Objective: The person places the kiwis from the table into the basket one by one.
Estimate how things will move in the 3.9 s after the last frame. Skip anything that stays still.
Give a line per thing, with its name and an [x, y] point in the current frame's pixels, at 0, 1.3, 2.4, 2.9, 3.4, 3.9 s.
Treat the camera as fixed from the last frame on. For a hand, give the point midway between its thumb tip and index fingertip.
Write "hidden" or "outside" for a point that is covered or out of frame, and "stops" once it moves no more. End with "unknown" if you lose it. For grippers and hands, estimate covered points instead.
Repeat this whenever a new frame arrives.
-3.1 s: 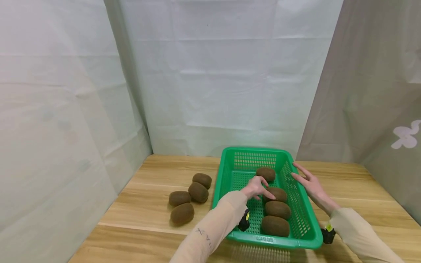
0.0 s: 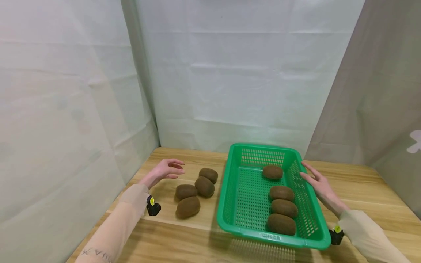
brown kiwi: [186, 191] [186, 191] [171, 189] [180, 176] [204, 172] [224, 173]
left hand: [176, 168] [174, 190] [160, 186] [168, 173] [192, 167] [214, 168]

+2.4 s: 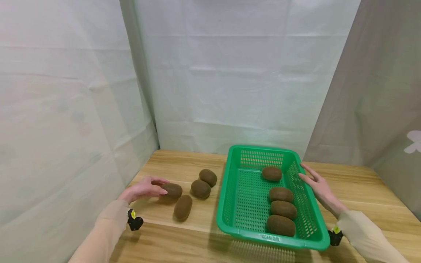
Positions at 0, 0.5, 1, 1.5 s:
brown kiwi: [171, 191] [180, 178] [203, 174] [223, 175]
left hand: [160, 189] [168, 175] [191, 169] [214, 170]

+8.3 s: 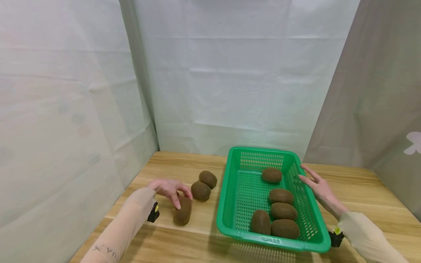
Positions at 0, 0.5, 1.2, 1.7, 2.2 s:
brown kiwi: [182, 210] [180, 210] [189, 194] [204, 182] [223, 177]
left hand: [178, 206] [175, 205] [183, 189] [198, 177] [218, 173]

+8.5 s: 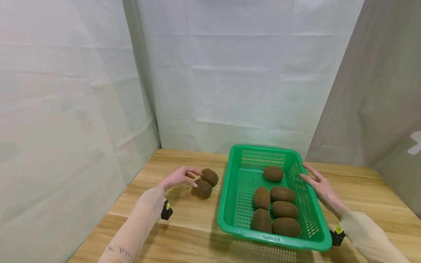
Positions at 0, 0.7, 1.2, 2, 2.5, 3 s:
brown kiwi: [202, 188] [202, 189] [202, 190] [200, 182] [212, 172] [230, 171]
left hand: [192, 180] [192, 185] [192, 187] [189, 177] [202, 168] [222, 167]

